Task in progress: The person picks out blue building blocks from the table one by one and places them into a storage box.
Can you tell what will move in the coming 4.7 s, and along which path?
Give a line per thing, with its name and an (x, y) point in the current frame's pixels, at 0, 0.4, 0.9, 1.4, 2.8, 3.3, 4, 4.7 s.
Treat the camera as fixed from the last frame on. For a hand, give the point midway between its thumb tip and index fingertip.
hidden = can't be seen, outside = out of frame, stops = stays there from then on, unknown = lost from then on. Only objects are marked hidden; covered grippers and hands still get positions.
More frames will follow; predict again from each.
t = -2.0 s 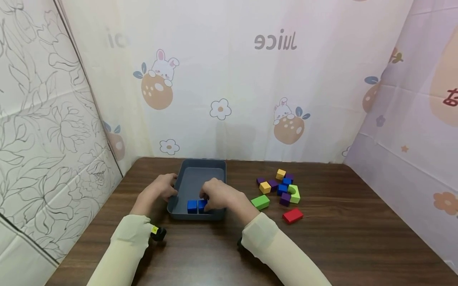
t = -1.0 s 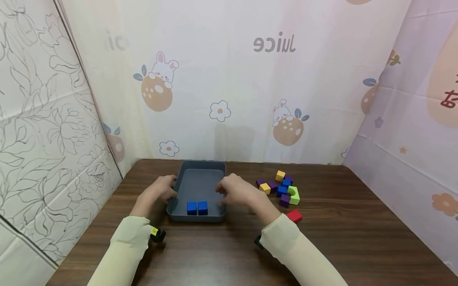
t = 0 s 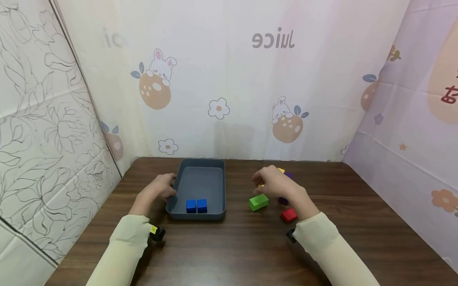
right hand: (260, 188) (274, 186) (283, 182) (286, 184) (285, 191) (286, 193) (285, 192) (286, 188)

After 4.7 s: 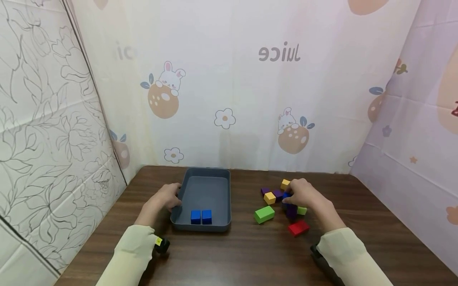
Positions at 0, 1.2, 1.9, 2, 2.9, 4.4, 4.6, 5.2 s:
blue cube block: (286, 197) (273, 192) (255, 191) (252, 190) (235, 189) (218, 207) (218, 208) (217, 214)
right hand: (292, 201) (277, 196) (259, 194) (256, 194) (238, 193) (221, 212) (221, 213) (220, 217)

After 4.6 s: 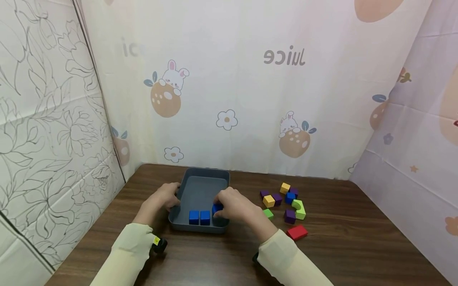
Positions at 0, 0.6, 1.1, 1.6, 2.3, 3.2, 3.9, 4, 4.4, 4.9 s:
right hand: (220, 215) (218, 219) (218, 219) (218, 220) (221, 213) (247, 203) (270, 193) (276, 190) (290, 188) (294, 190)

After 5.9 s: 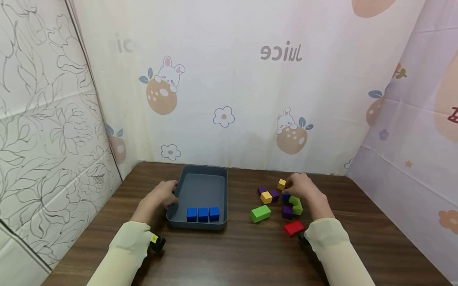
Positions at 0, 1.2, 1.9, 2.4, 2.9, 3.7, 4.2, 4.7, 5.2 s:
blue cube block: (286, 197) (286, 197) (284, 198) (283, 195) (284, 192) (275, 185) (262, 186) (251, 188) (245, 187)
right hand: (292, 192) (290, 191) (289, 196) (290, 197) (289, 194) (279, 185) (266, 187) (255, 190) (248, 190)

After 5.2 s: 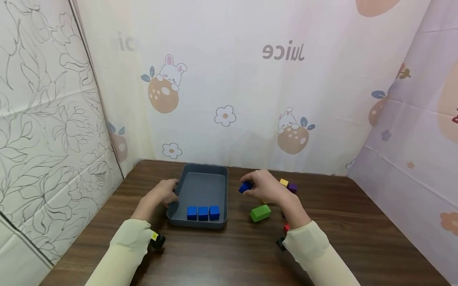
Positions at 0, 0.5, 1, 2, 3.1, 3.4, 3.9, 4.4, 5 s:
blue cube block: (245, 187) (236, 188) (227, 190) (217, 196) (216, 197) (216, 197) (216, 201) stops
right hand: (249, 190) (239, 191) (230, 193) (220, 198) (219, 200) (218, 201) (218, 205) stops

